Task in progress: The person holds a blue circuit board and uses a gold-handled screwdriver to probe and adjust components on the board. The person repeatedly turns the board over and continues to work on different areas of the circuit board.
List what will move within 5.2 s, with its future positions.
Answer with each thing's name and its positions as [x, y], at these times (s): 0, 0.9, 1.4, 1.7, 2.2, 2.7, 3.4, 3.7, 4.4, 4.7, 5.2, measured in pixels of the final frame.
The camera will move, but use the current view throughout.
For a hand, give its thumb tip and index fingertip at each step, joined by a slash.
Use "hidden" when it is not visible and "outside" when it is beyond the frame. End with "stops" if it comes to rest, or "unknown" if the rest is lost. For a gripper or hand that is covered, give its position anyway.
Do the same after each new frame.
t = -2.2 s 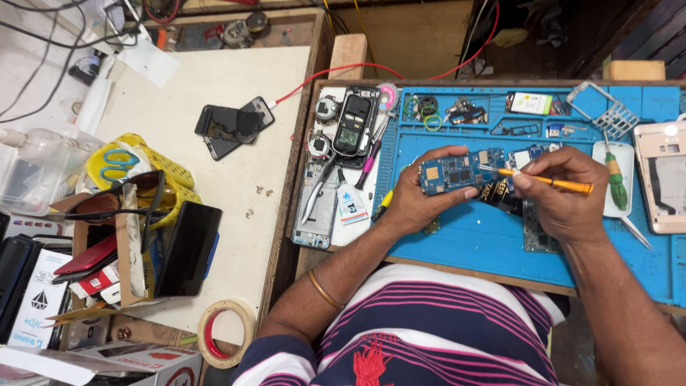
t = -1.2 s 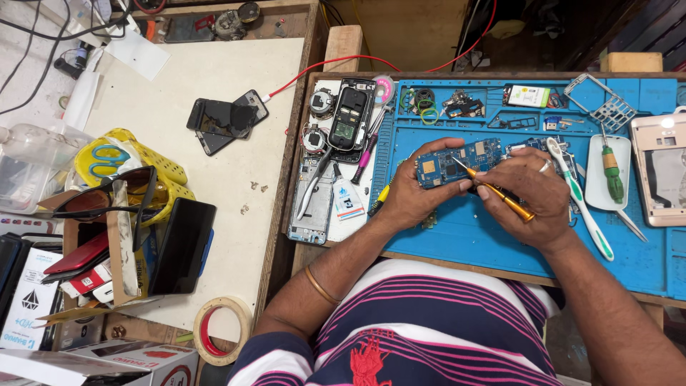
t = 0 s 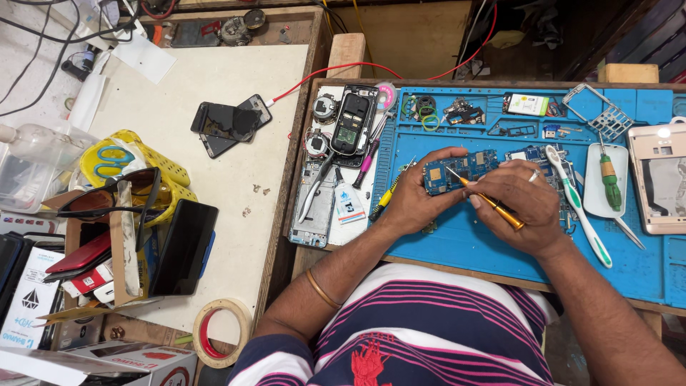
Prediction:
blue circuit board: [461, 172] [456, 169] [457, 169] [456, 168] [459, 172] [462, 173] [446, 164] [441, 167] stops
gold-handled screwdriver: [486, 199] [486, 199] [494, 196] [501, 192] [541, 166] [537, 167] [529, 170] [529, 171] [527, 185] [522, 193] [519, 183]
left hand: [467, 195]/[462, 153] [463, 192]/[459, 150] [464, 193]/[460, 150] [465, 191]/[460, 149] [467, 194]/[464, 154] [466, 193]/[466, 155] [441, 164]/[424, 120] [426, 157]/[435, 119] [421, 143]/[449, 124] [424, 144]/[451, 125] [428, 145]/[453, 126]
right hand: [471, 199]/[472, 190] [473, 200]/[471, 190] [482, 193]/[482, 185] [491, 189]/[488, 182] [527, 162]/[523, 154] [520, 165]/[518, 157] [510, 170]/[511, 163] [511, 170]/[512, 159] [509, 177]/[506, 163] [498, 185]/[498, 177] [502, 178]/[502, 169]

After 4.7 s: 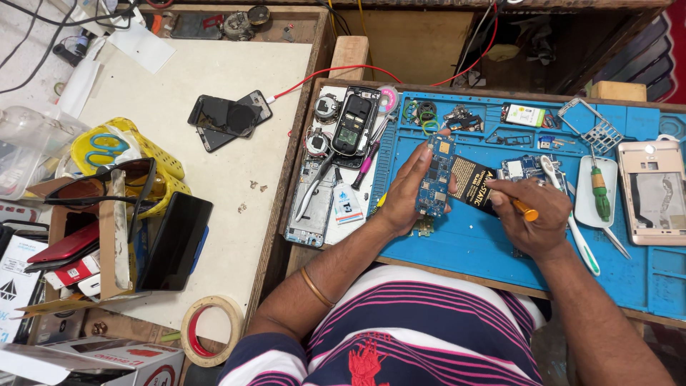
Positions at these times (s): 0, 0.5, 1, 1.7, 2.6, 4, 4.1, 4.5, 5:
blue circuit board: [435, 176] [437, 177] [438, 177] [440, 175] [445, 178] [446, 179] [446, 178] [449, 178] [455, 172]
gold-handled screwdriver: [514, 202] [512, 191] [511, 191] [501, 187] [491, 203] [492, 205] [492, 205] [496, 206] [503, 202]
left hand: [422, 149]/[448, 131] [426, 150]/[450, 133] [426, 149]/[448, 130] [438, 165]/[433, 127] [418, 149]/[429, 146] [420, 150]/[424, 148] [420, 149]/[424, 148] [421, 150]/[427, 148] [425, 151]/[434, 149]
right hand: [492, 192]/[492, 184] [496, 186]/[496, 177] [497, 189]/[497, 174] [484, 188]/[486, 172] [467, 200]/[467, 196] [467, 203]/[469, 204] [468, 203]/[468, 205] [471, 201]/[469, 201] [479, 195]/[475, 194]

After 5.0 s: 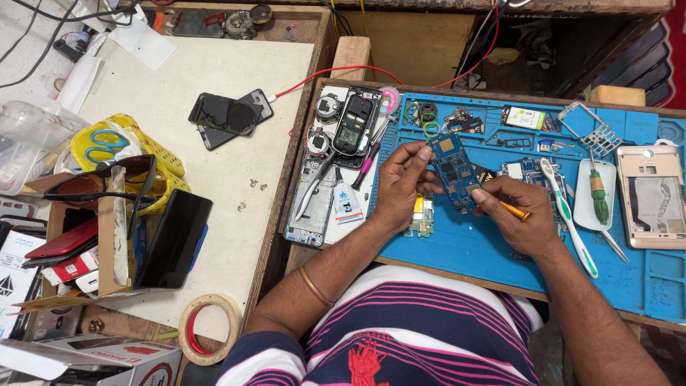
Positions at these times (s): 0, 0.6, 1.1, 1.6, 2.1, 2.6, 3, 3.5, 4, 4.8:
gold-handled screwdriver: [502, 204] [499, 205] [501, 205] [502, 204] [498, 208] [493, 210] stops
left hand: [425, 152]/[434, 151] [430, 155]/[437, 157] [433, 158]/[441, 162] [438, 163]/[443, 168] [438, 164]/[443, 167] [441, 167]/[433, 174] [441, 167]/[438, 174] stops
right hand: [478, 196]/[474, 196] [473, 201]/[472, 201] [476, 199]/[476, 200] [476, 198]/[476, 197] [472, 203]/[473, 205] [467, 207]/[471, 209] [467, 207]/[470, 211] [464, 210]/[469, 215] [459, 217]/[469, 225] [463, 212]/[470, 220]

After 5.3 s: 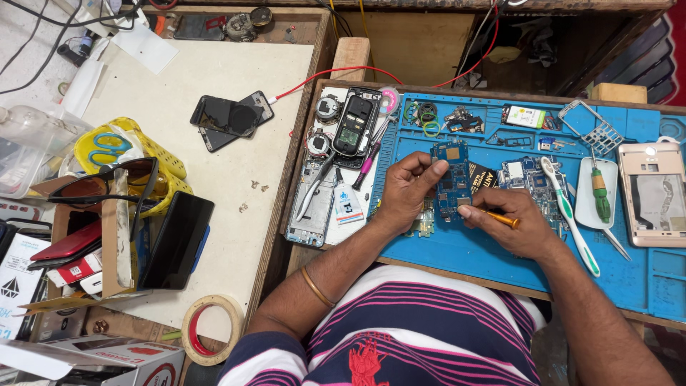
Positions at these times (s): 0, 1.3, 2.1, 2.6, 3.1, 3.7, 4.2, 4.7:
blue circuit board: [453, 182] [459, 172] [476, 172] [475, 171] [471, 167] [479, 161] stops
gold-handled screwdriver: [491, 214] [512, 200] [535, 192] stops
left hand: [439, 167]/[437, 178] [439, 167]/[446, 169] [455, 183]/[459, 179] [455, 182]/[458, 177] [450, 178]/[453, 174] [433, 163]/[438, 154] [432, 161]/[434, 157] [428, 160]/[432, 158]
right hand: [463, 214]/[471, 221] [488, 191]/[481, 192] [511, 174]/[500, 181] [506, 179]/[500, 185] [507, 177]/[505, 187] [514, 170]/[510, 181] [514, 171]/[508, 181] [513, 171]/[512, 185]

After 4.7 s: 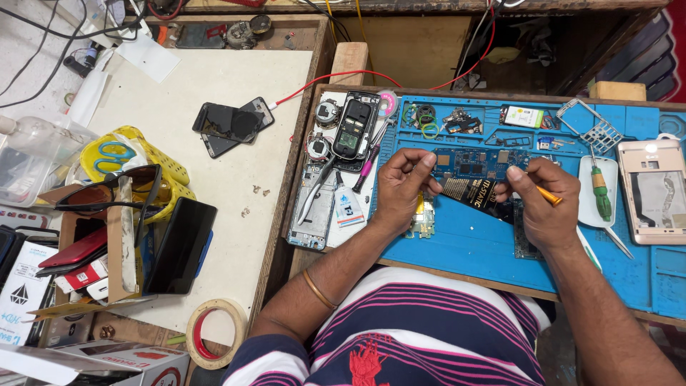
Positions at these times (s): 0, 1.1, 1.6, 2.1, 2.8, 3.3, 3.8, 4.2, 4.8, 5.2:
blue circuit board: [477, 164] [464, 178] [479, 174] [482, 177] [480, 186] [463, 156] [466, 164] [464, 165] [466, 170] [466, 170]
gold-handled screwdriver: [538, 189] [508, 201] [536, 189] [539, 180] [533, 178] [567, 167] [499, 197] [494, 197] [485, 203] [485, 205]
left hand: [428, 161]/[433, 160] [422, 155]/[428, 156] [436, 166]/[439, 153] [467, 202]/[461, 157] [469, 211]/[463, 173] [450, 186]/[434, 153] [455, 189]/[443, 150] [453, 190]/[442, 151] [456, 193]/[448, 155] [455, 192]/[448, 156]
right hand: [513, 171]/[513, 185] [482, 199]/[479, 199] [508, 172]/[501, 177] [514, 167]/[509, 171] [509, 170]/[511, 172] [549, 162]/[549, 155] [487, 201]/[481, 176] [483, 197]/[476, 180] [473, 200]/[467, 187] [471, 204]/[464, 191]

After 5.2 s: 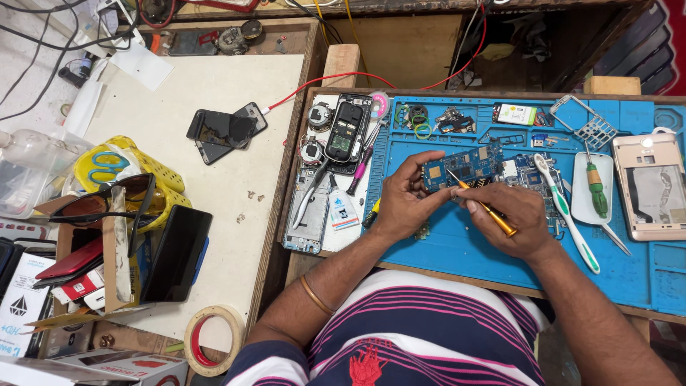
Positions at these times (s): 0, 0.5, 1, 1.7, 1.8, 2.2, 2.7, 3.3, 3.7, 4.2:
blue circuit board: [462, 169] [460, 163] [462, 168] [455, 159] [457, 160] [458, 164] [459, 166] [452, 172] [433, 175] [437, 176]
gold-handled screwdriver: [481, 204] [489, 199] [486, 200] [498, 190] [493, 195] [488, 197] [484, 200] [517, 171] [499, 181] [495, 183]
left hand: [451, 191]/[443, 155] [450, 188]/[439, 152] [452, 191]/[443, 155] [444, 184]/[428, 145] [445, 186]/[431, 148] [448, 191]/[437, 152] [450, 191]/[441, 154] [442, 186]/[436, 152] [419, 161]/[434, 144] [417, 160]/[419, 127]
right hand: [468, 203]/[460, 190] [478, 197]/[468, 187] [473, 200]/[464, 190] [487, 190]/[489, 173] [482, 196]/[481, 180] [477, 197]/[474, 183] [473, 199]/[468, 189] [499, 175]/[501, 159] [483, 183]/[484, 172] [478, 189]/[477, 181]

